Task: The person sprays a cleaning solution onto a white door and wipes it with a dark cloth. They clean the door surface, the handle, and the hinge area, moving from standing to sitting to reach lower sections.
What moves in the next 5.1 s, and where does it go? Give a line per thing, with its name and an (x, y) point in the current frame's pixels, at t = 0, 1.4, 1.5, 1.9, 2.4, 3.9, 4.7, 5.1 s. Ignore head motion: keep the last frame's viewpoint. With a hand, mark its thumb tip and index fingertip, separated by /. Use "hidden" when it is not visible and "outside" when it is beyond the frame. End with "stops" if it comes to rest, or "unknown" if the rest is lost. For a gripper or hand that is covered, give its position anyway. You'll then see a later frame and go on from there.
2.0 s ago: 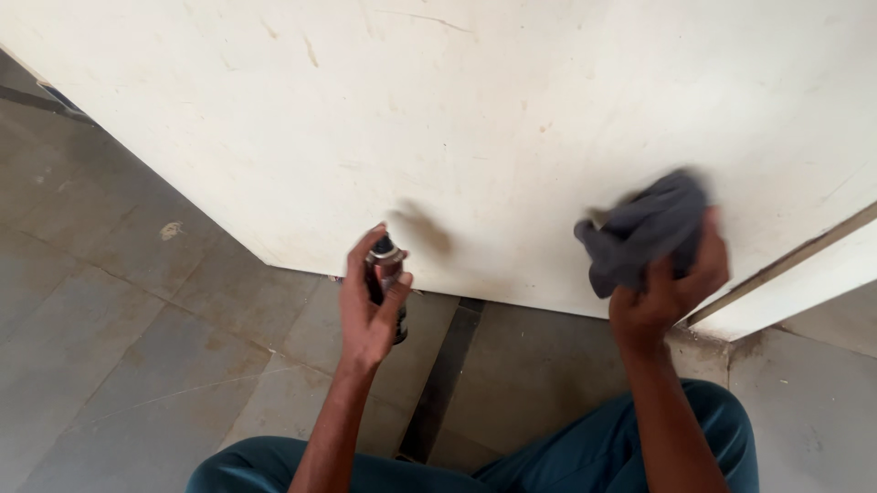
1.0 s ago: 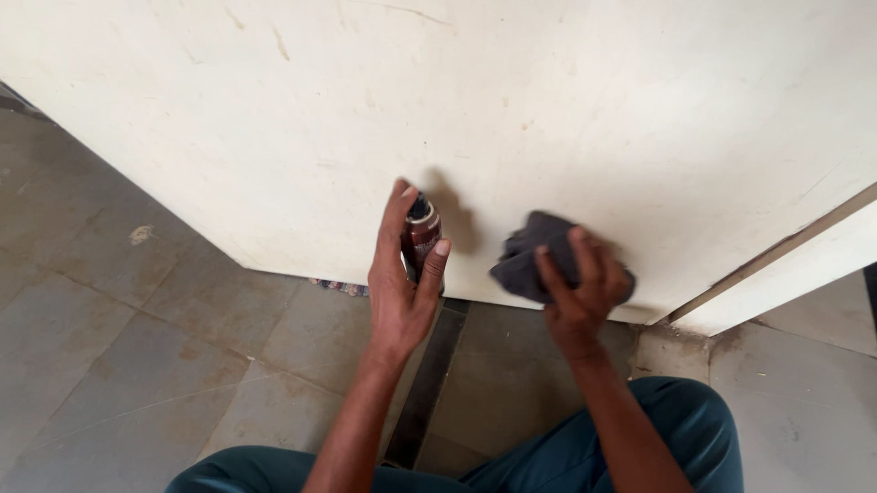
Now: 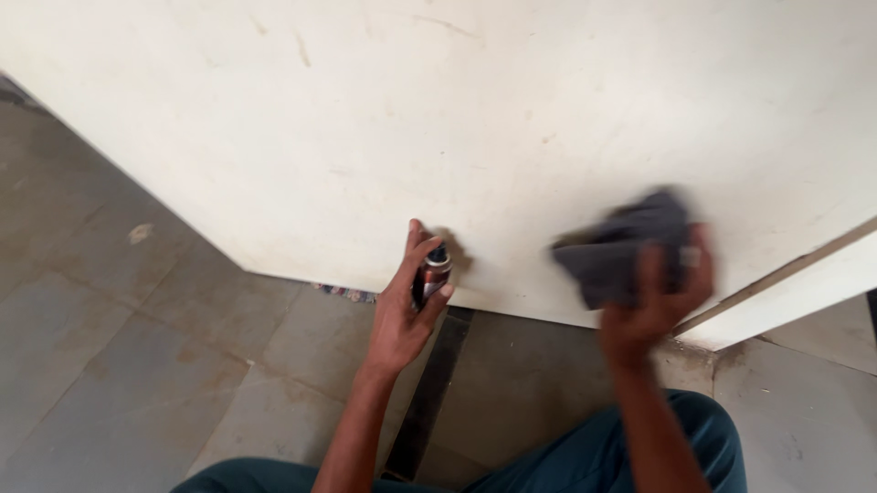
maroon aerosol spray can: (433, 281) (387, 279) (389, 277) (391, 276) (386, 275) (386, 278) (396, 282) (400, 281)
dark grey cloth: (628, 251) (549, 264) (589, 208) (559, 221) (618, 109) (547, 269) (596, 254) (557, 231)
left hand: (451, 285)/(436, 236) (400, 266)/(367, 222) (402, 265)/(367, 223) (403, 261)/(367, 221) (400, 262)/(366, 218) (402, 266)/(367, 220) (413, 272)/(381, 225) (416, 271)/(387, 223)
right hand: (610, 267)/(629, 248) (556, 265)/(535, 243) (603, 226)/(601, 189) (555, 221)/(547, 197) (619, 153)/(631, 94) (547, 273)/(539, 259) (597, 255)/(613, 240) (571, 244)/(568, 221)

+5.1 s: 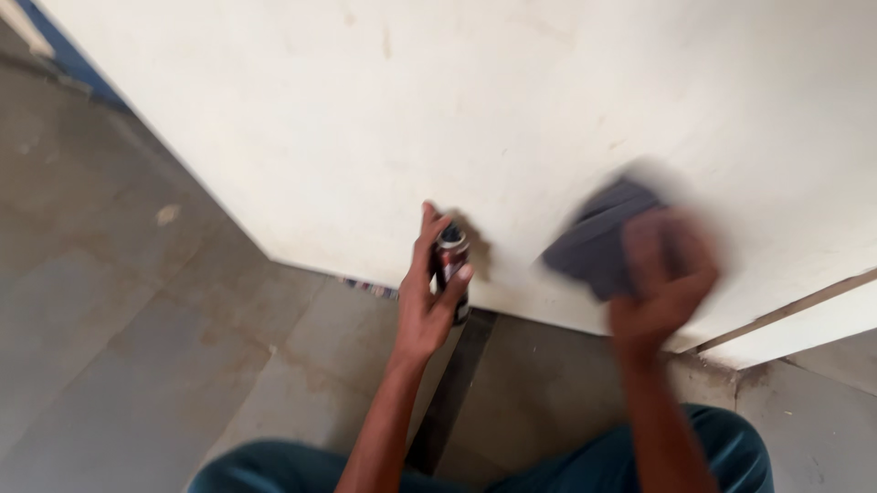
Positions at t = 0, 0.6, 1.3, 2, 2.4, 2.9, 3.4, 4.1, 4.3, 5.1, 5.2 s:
maroon aerosol spray can: (454, 274) (461, 280) (465, 288) (488, 300) (546, 345) (582, 366) (629, 366) (613, 342) (616, 342) (630, 355) (632, 360)
dark grey cloth: (617, 237) (543, 274) (608, 267) (633, 296) (585, 340) (690, 341) (679, 351) (687, 357) (705, 353) (680, 365) (680, 366)
left hand: (470, 265)/(445, 215) (478, 274)/(454, 225) (481, 281)/(458, 236) (503, 291)/(482, 246) (561, 333)/(545, 278) (597, 353)/(583, 300) (651, 345)/(631, 285) (629, 336)/(608, 282) (633, 340)/(614, 287) (653, 353)/(637, 298) (654, 355)/(637, 299)
right hand: (629, 251)/(631, 227) (535, 275)/(523, 262) (606, 271)/(610, 254) (625, 303)/(663, 289) (601, 322)/(598, 317) (701, 330)/(721, 330) (672, 334)/(687, 339) (684, 343)/(695, 344) (689, 338)/(697, 343) (675, 348)/(704, 345) (670, 348)/(687, 345)

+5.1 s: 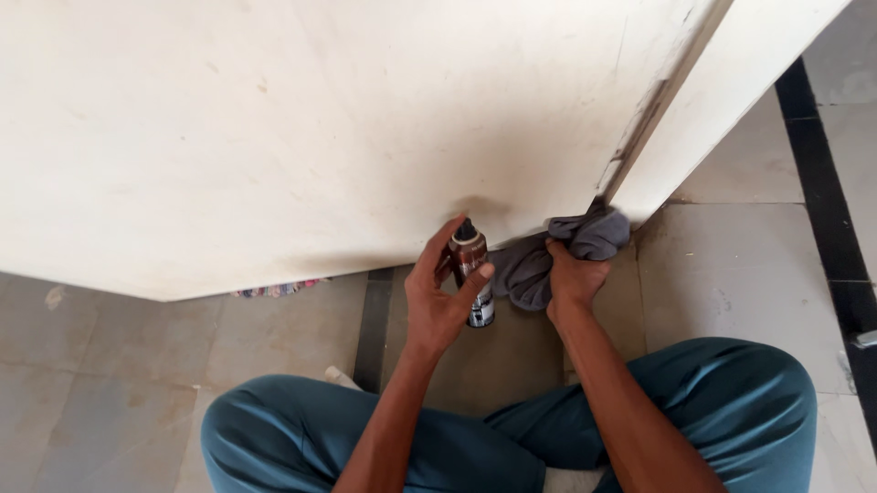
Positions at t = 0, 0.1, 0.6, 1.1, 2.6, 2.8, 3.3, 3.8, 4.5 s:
maroon aerosol spray can: (473, 275) (478, 279) (479, 283) (460, 317) (375, 276) (308, 274) (264, 266) (235, 280) (224, 282)
dark grey cloth: (565, 252) (568, 252) (566, 263) (534, 278) (529, 219) (536, 209) (504, 172) (455, 260) (415, 271)
left hand: (492, 265)/(463, 216) (495, 266)/(466, 217) (497, 273)/(475, 222) (482, 297)/(480, 246) (400, 272)/(375, 218) (326, 257)/(276, 214) (274, 247)/(208, 219) (241, 256)/(174, 232) (226, 257)/(162, 232)
right hand: (554, 238)/(582, 224) (553, 239)/(571, 229) (571, 255)/(562, 240) (553, 254)/(544, 237) (516, 244)/(545, 198) (536, 233)/(534, 204) (516, 190)/(518, 176) (469, 266)/(425, 246) (440, 273)/(384, 257)

